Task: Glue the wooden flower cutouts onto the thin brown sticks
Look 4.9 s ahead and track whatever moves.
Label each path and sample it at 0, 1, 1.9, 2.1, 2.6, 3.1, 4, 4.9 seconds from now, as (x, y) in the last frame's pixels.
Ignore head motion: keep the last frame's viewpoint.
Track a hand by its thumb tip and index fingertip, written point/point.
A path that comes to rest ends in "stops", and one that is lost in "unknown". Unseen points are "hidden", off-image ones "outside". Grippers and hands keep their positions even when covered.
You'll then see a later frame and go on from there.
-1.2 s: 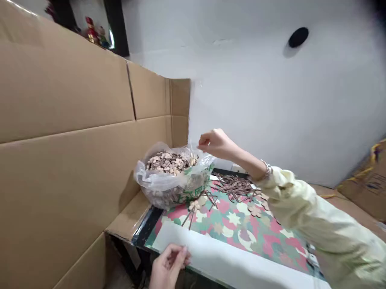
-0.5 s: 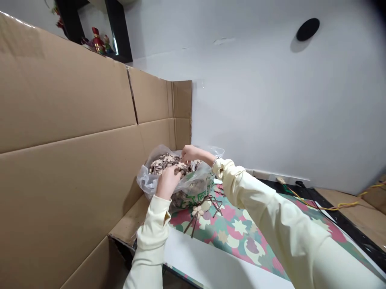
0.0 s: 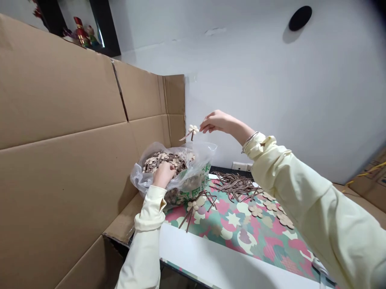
left hand: (175, 170)/(176, 169) (182, 164)/(181, 164) (223, 196)/(225, 190) (246, 229)/(246, 223) (253, 228)/(255, 233) (268, 255)/(282, 258) (275, 273)/(280, 285) (273, 260)/(284, 264)
right hand: (200, 126)/(201, 127) (201, 101)/(200, 103) (253, 213)/(255, 223) (260, 217)/(254, 232) (268, 222)/(254, 228) (297, 271)/(280, 260) (310, 287)/(288, 284) outside

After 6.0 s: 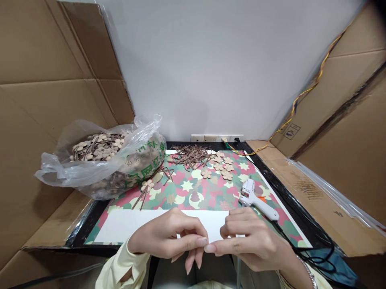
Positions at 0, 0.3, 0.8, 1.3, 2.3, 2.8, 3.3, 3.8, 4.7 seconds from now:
thin bent brown stick: hidden hidden hidden hidden (167, 177) (159, 183) (166, 198) (165, 194) (165, 194)
left hand: (206, 241)/(209, 255) (206, 241)/(208, 256) (192, 229)/(177, 237) (147, 183)/(147, 192) (141, 195)/(144, 194) (136, 195)/(140, 190) (158, 198)/(162, 190) (159, 200)/(164, 188) (205, 193)/(205, 199)
right hand: (227, 245)/(208, 251) (228, 248)/(206, 251) (229, 232)/(217, 236) (212, 190)/(204, 194) (160, 171)/(161, 172) (160, 179)/(163, 180) (166, 190)/(169, 192) (203, 160)/(205, 163) (229, 202)/(231, 197)

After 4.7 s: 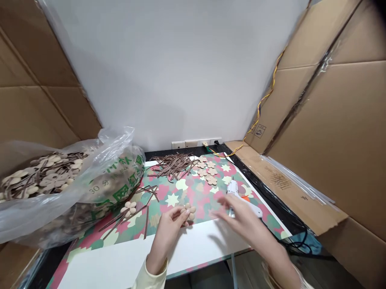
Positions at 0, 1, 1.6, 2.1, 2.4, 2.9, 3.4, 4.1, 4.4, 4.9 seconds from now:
white hot glue gun: (240, 198) (252, 212) (232, 219) (227, 221) (226, 221) (227, 223) (228, 225) (229, 227) (235, 225) (229, 224)
wooden flower cutout: (189, 213) (188, 202) (188, 204) (189, 205) stops
left hand: (192, 208)/(194, 214) (186, 201)/(186, 205) (186, 203)/(187, 204) (188, 205)/(190, 205) stops
right hand: (218, 212)/(219, 206) (238, 211)/(234, 220) (222, 226)/(225, 238) (218, 229)/(220, 244) (218, 229)/(227, 251) (219, 231)/(228, 252) (219, 232)/(233, 254) (220, 234)/(238, 258) stops

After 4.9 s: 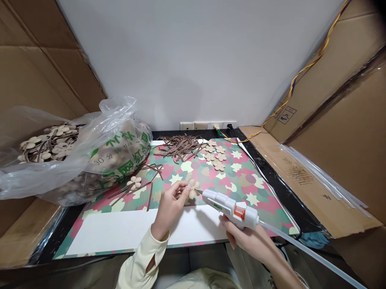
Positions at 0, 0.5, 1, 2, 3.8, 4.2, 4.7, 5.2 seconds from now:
white hot glue gun: (231, 210) (231, 210) (232, 211) (253, 213) hidden (229, 210) (247, 195) (244, 187)
wooden flower cutout: (192, 189) (192, 188) (193, 188) (190, 184) (191, 186) (192, 188) (184, 184) (172, 192)
left hand: (191, 187)/(191, 189) (190, 187)/(191, 188) (190, 186)/(191, 188) (187, 183)/(187, 185) (188, 187)/(189, 189) (188, 187)/(190, 189) (181, 182)/(183, 184) (168, 192)/(171, 192)
right hand: (222, 218)/(236, 244) (222, 218)/(240, 247) (222, 219)/(240, 245) (238, 215)/(250, 231) unknown

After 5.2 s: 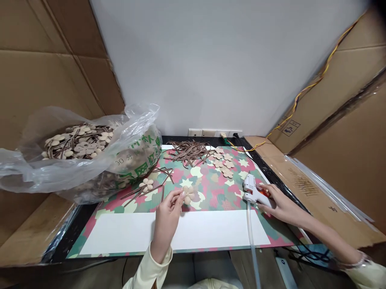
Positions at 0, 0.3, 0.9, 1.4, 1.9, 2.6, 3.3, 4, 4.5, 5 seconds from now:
wooden flower cutout: (188, 195) (173, 195) (164, 195) (165, 195) (173, 184) (200, 180) (198, 181) (201, 178) (203, 174) (203, 178)
thin bent brown stick: (168, 173) (168, 173) (167, 174) (165, 174) (203, 158) (212, 197) (207, 195) (208, 187) (208, 183) (208, 188)
left hand: (185, 194)/(186, 195) (168, 197)/(170, 197) (159, 198)/(162, 197) (159, 198)/(163, 197) (169, 185)/(172, 186) (204, 180)/(205, 181) (200, 182)/(202, 178) (197, 177)/(197, 171) (198, 177)/(199, 173) (200, 179)/(202, 177)
right hand: (261, 202)/(258, 188) (253, 167)/(249, 167) (173, 172)/(169, 169) (169, 170)/(172, 170) (214, 147)/(215, 156) (226, 183)/(206, 181) (220, 183)/(205, 182) (220, 162)/(217, 161) (210, 177)/(209, 176) (207, 176)/(207, 180)

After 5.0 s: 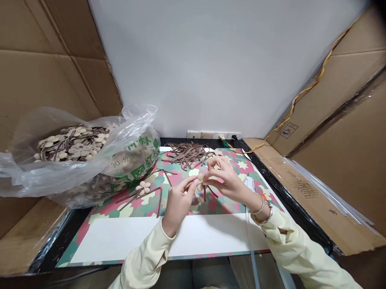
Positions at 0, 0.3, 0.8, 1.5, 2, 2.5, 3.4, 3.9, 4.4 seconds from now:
wooden flower cutout: (201, 181) (201, 180) (200, 182) (199, 180) (195, 178) (198, 180) (200, 181) (202, 183) (202, 189)
thin bent brown stick: (206, 191) (206, 191) (206, 191) (206, 192) (207, 197) (199, 191) (202, 194) (201, 200) (202, 204)
left hand: (198, 181)/(200, 179) (198, 182)/(200, 179) (197, 181)/(199, 179) (197, 182)/(199, 179) (191, 179)/(193, 176) (195, 182)/(198, 180) (197, 182)/(199, 180) (198, 182)/(200, 180) (204, 186)/(204, 191)
right hand: (205, 179)/(206, 182) (205, 179)/(206, 183) (207, 179)/(207, 183) (204, 178)/(205, 183) (214, 187)/(213, 194) (203, 178)/(205, 184) (207, 174)/(209, 165) (207, 186)/(211, 176) (208, 192)/(211, 181)

